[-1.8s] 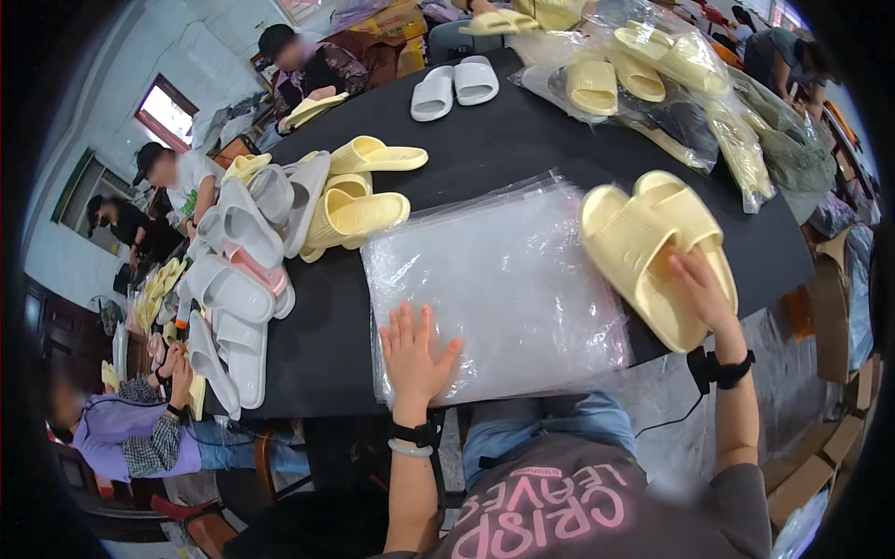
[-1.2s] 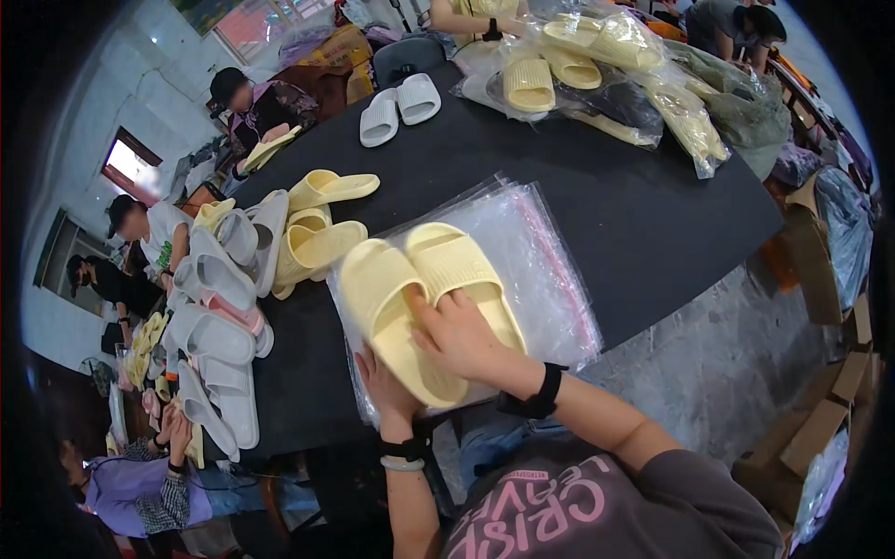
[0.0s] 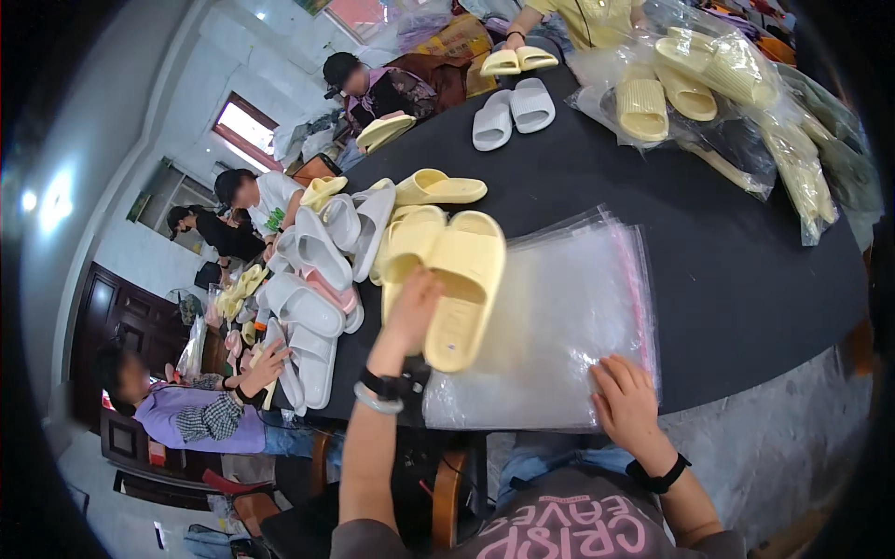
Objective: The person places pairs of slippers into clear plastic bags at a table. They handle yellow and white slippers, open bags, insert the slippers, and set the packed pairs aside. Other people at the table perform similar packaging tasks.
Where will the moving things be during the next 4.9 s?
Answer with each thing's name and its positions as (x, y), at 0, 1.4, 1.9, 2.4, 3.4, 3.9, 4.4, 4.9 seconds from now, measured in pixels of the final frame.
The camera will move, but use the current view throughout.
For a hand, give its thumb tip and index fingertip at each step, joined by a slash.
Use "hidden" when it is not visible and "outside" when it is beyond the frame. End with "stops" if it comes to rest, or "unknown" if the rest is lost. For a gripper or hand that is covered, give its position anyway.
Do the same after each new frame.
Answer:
pair of yellow slippers: (443, 284) (314, 261) stops
pair of yellow slippers: (800, 175) (800, 175) (800, 175) (803, 172) (622, 311) (556, 326) (505, 339) (487, 359)
clear plastic bag: (801, 180) (801, 180) (801, 180) (803, 172) (620, 282) (573, 300) (530, 335) (513, 359)
left hand: (434, 287)/(430, 276) (450, 357)/(427, 326) (459, 375)/(435, 340) (521, 388)/(507, 355) (542, 405)/(517, 355) (543, 406)/(516, 357) (468, 392)/(438, 354) (431, 403)/(424, 381)
right hand: (597, 397)/(597, 370) (650, 358)/(670, 314) (666, 330)/(680, 281) (800, 229)/(817, 198) (636, 266)/(676, 155) (629, 313)/(632, 277) (515, 380)/(518, 371) (619, 374)/(625, 344)

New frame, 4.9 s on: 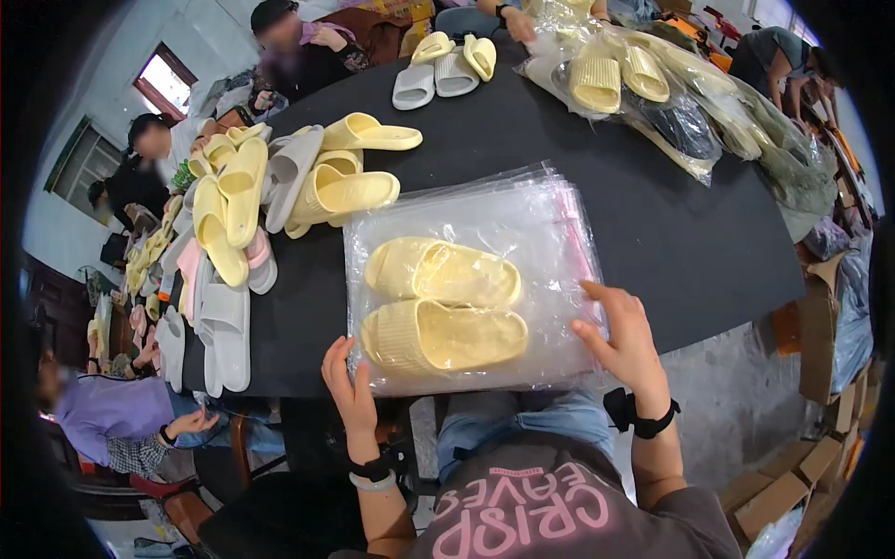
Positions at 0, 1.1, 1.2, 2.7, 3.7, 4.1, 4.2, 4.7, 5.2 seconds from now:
pair of yellow slippers: (443, 305) (437, 306) (435, 305) (625, 267) (513, 287) (517, 281) (514, 282) (340, 320) (284, 324)
left hand: (361, 366)/(352, 342) (387, 317)/(373, 294) (387, 317)/(374, 294) (429, 325)/(391, 290) (402, 328)/(395, 303) (508, 330)/(502, 293) (517, 318)/(508, 280) (343, 329)/(333, 319) (321, 347)/(293, 332)
right hand: (576, 324)/(582, 293) (503, 275)/(521, 288) (504, 273)/(519, 285) (640, 288)/(634, 278) (503, 329)/(493, 295) (559, 333)/(574, 290) stops

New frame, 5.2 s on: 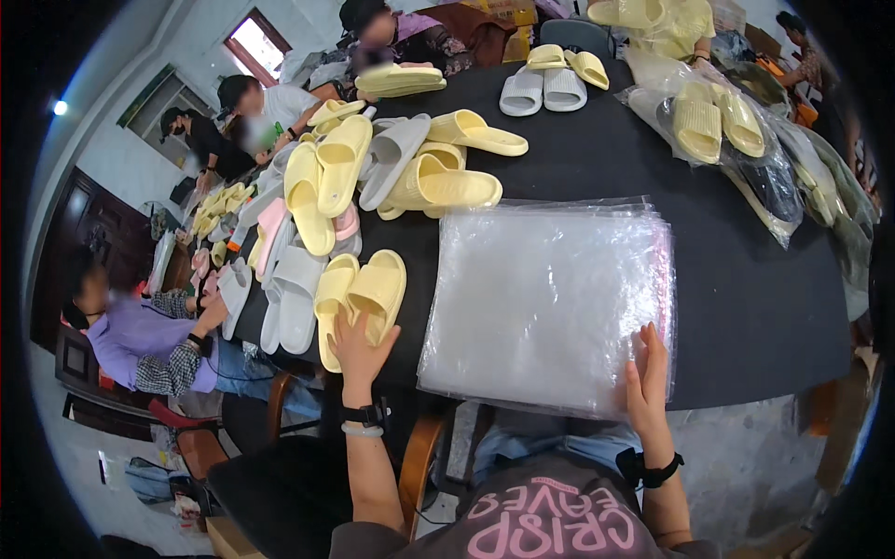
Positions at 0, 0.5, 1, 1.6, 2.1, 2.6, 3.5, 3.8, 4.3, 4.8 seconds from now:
pair of yellow slippers: (359, 302) (331, 296) (324, 295) stops
pair of black slippers in a clear bag: (768, 187) (768, 187) (768, 187) (768, 187) (768, 187) (768, 192) (660, 279) (656, 284) (672, 273) (556, 275)
left hand: (388, 331)/(363, 310) (358, 325)/(336, 303) (389, 325)/(365, 303) (535, 360)/(522, 320) (552, 357)/(539, 318) (548, 359)/(534, 319) (567, 371)/(550, 320) (567, 373)/(545, 326) (564, 372)/(545, 324) (567, 371)/(552, 329)
right hand: (629, 364)/(651, 326) (629, 367)/(650, 328) (609, 371)/(626, 333) (596, 361)/(615, 326) (770, 243)/(788, 210) (758, 228)/(762, 217) (636, 258)/(637, 188) (711, 265)/(717, 227) (740, 284)/(739, 265) (574, 322)/(590, 267)

